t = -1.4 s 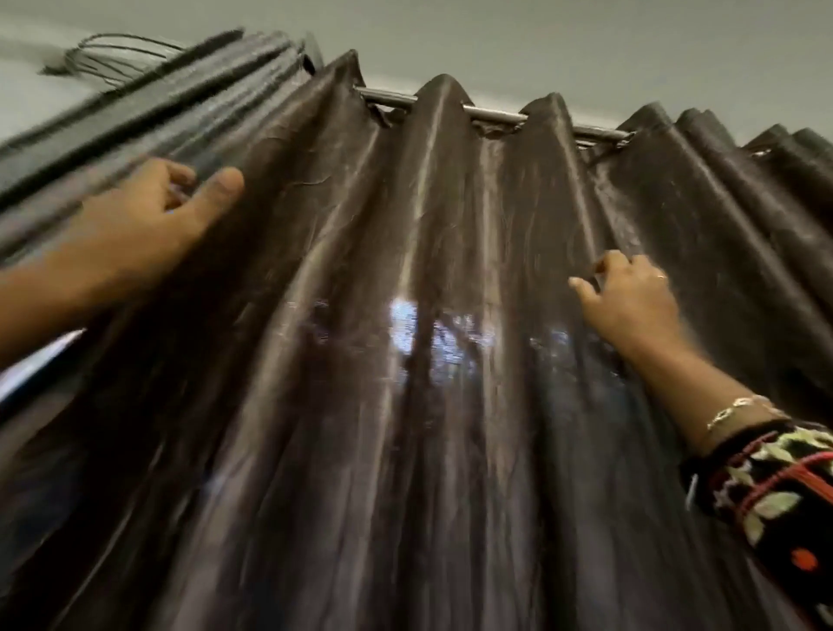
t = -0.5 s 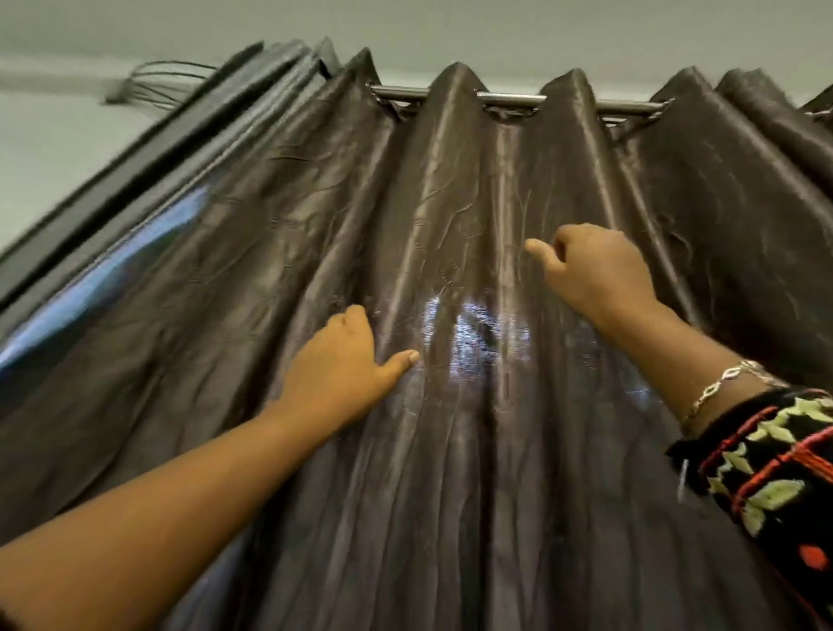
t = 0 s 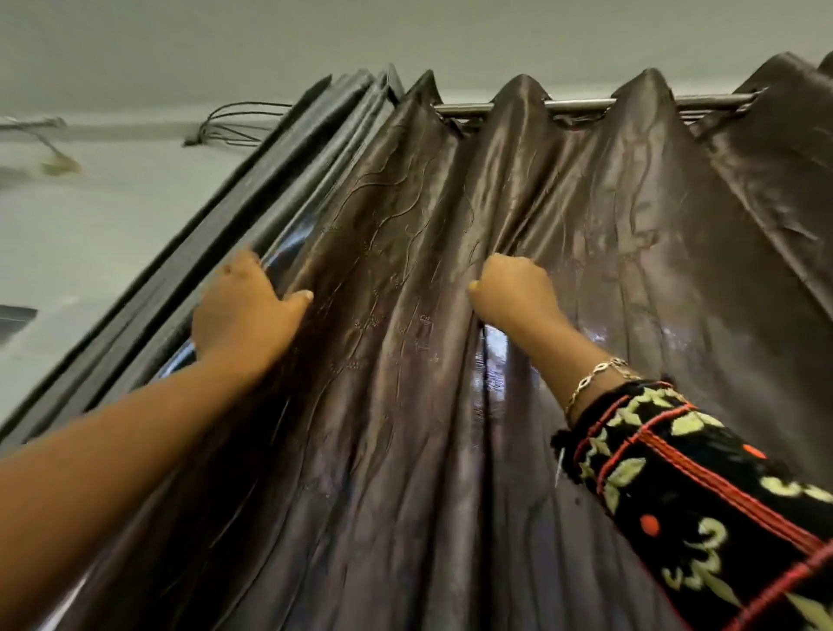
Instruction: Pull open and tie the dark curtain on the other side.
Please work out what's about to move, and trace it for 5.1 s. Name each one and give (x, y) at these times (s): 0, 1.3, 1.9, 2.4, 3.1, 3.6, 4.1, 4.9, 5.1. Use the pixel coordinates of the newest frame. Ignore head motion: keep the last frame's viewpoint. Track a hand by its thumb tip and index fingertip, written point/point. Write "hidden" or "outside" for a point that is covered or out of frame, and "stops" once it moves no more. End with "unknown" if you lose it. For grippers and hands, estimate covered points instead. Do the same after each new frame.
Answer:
dark brown curtain: (456, 364) (492, 368) (482, 371) (511, 367) (542, 372) (454, 372) (416, 357) (653, 330) (753, 297)
left hand: (310, 290)/(254, 260) (300, 340)/(290, 358) (303, 348)/(295, 375) (317, 360)/(303, 395) (341, 374)/(329, 400) (306, 366)/(301, 390) (302, 354)/(293, 376) (645, 351)/(637, 350) (782, 347)/(770, 341)
right hand: (485, 281)/(494, 294) (682, 282)/(753, 248) (522, 266)/(518, 261) (505, 268)/(523, 279) (821, 300)/outside (556, 246)/(552, 253) (484, 251)/(482, 255) (739, 407)/(779, 421) outside

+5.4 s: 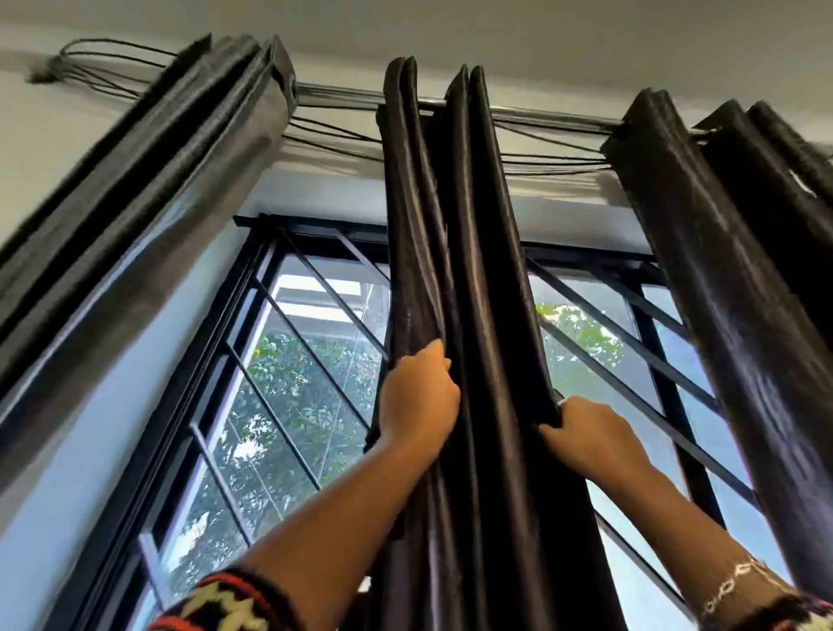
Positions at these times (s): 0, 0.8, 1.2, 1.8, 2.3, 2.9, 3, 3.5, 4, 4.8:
dark brown curtain: (475, 351) (445, 537) (399, 565) (354, 567) (335, 588) (369, 575) (366, 577) (363, 583) (360, 606) (366, 600)
left hand: (437, 366)/(442, 360) outside/(331, 564) outside outside outside outside outside outside outside outside
right hand: (534, 419)/(564, 433) (519, 626)/(541, 630) outside outside outside outside outside outside outside outside

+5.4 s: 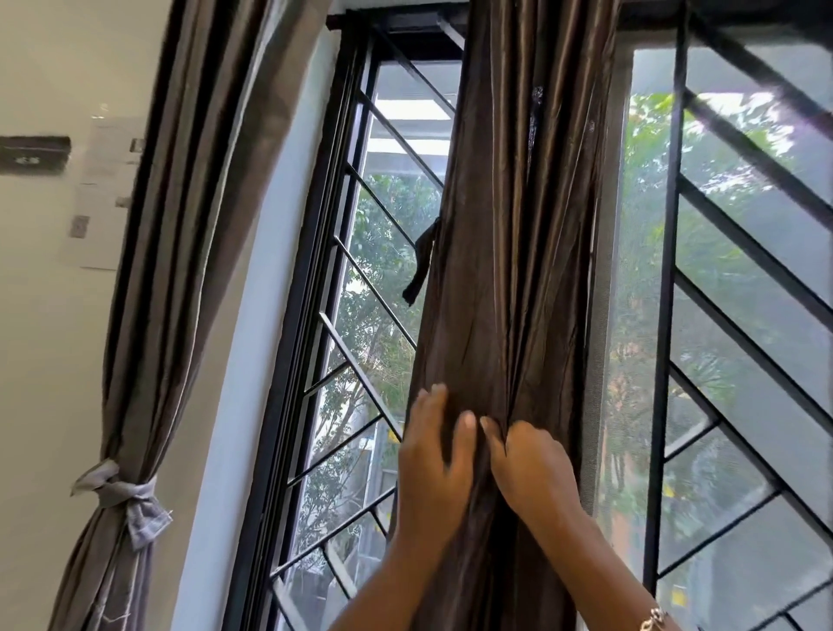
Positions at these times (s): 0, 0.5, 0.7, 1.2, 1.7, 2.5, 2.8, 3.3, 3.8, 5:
dark brown curtain: (505, 312) (508, 287) (507, 278) (527, 270) (531, 259) (512, 245) (517, 246) (510, 219) (500, 222) (516, 266)
dark fabric curtain tieback: (420, 264) (406, 240) (416, 235) (497, 225) (471, 223) (444, 223) (444, 223) (444, 223) (444, 223) (531, 210)
left hand: (467, 415)/(445, 381) (453, 251)/(436, 261) (446, 217)/(447, 224) (545, 238)/(509, 203) (499, 270)/(505, 211) (487, 273)/(496, 215) (493, 271)/(500, 214) (533, 242)/(526, 221) (514, 241)/(531, 243) (526, 255)/(503, 182)
right hand: (480, 409)/(497, 443) (479, 412)/(511, 455) (482, 409)/(513, 451) (480, 423)/(475, 421) (502, 345)/(521, 370) (522, 259)/(502, 266) (529, 267)/(554, 250) (498, 305)/(498, 254) (513, 260)/(505, 251) (510, 224)/(516, 180)

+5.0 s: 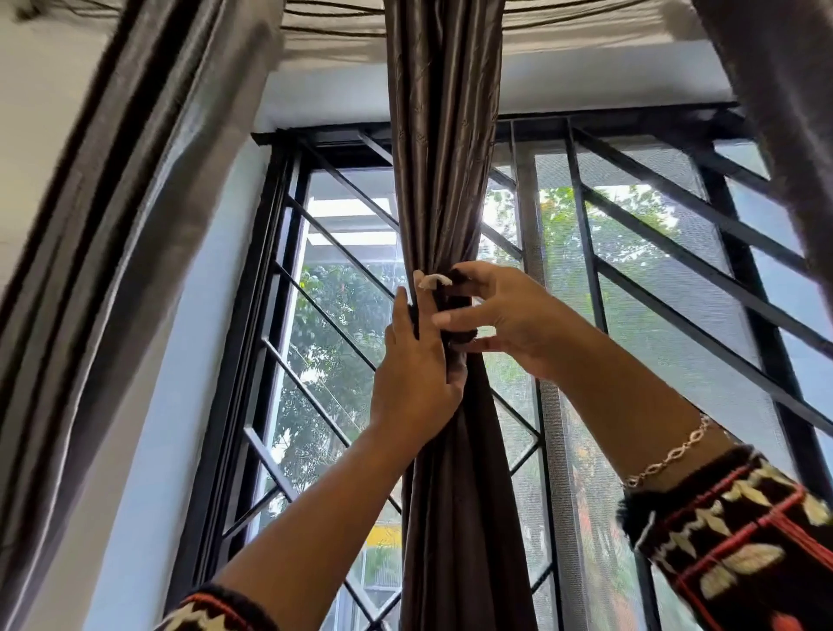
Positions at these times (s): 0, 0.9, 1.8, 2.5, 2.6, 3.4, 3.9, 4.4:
dark brown curtain: (449, 364) (449, 326) (438, 319) (441, 320) (445, 316) (446, 269) (445, 246) (444, 186)
dark fabric curtain tieback: (456, 306) (452, 283) (437, 279) (446, 278) (450, 278) (516, 303) stops
left hand: (459, 350)/(425, 279) (433, 275)/(438, 272) (424, 259)/(427, 260) (427, 257)/(431, 254) (430, 257)/(435, 254) (404, 228)/(390, 250) (487, 195)/(412, 175) (460, 226)/(435, 199)
right hand: (434, 324)/(436, 277) (490, 271)/(473, 242) (459, 287)/(443, 302) (446, 292)/(462, 305) (453, 291)/(468, 302) (523, 255)/(522, 273) (453, 73)/(453, 73) (434, 128)/(441, 99)

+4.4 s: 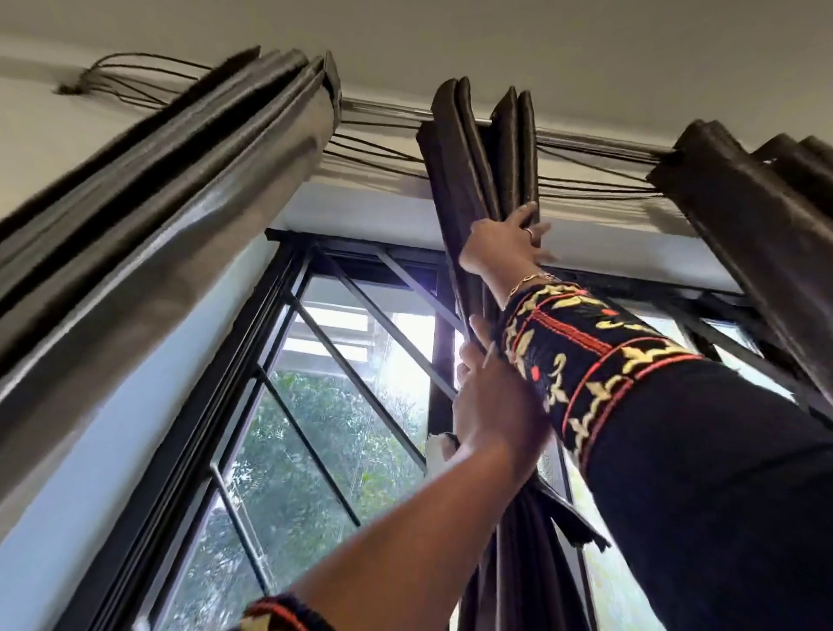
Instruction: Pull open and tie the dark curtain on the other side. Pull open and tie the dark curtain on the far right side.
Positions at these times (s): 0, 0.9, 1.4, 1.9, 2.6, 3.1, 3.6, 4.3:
dark brown curtain: (488, 312) (551, 322) (579, 457) outside hidden hidden hidden hidden
left hand: (525, 360)/(490, 324) (606, 399)/(552, 309) (622, 487)/(574, 391) outside unknown
right hand: (479, 255)/(486, 231) (553, 258)/(568, 195) (605, 370)/(600, 362) outside unknown

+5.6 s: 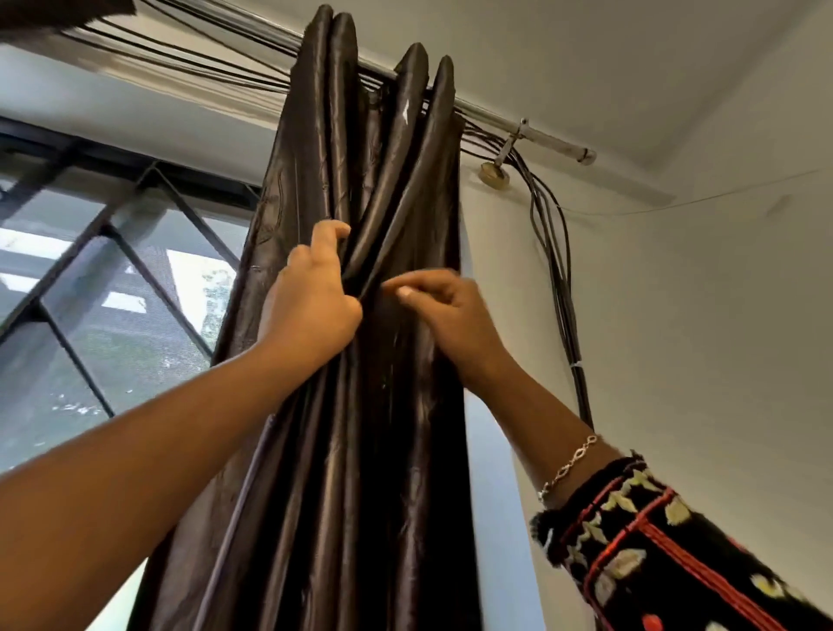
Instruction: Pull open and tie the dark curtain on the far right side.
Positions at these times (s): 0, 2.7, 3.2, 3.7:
dark brown curtain: (351, 364) outside outside (291, 344)
right hand: (406, 293)/(393, 282) (175, 249)/(153, 207) (298, 215)/(304, 201) (407, 219)/(413, 212)

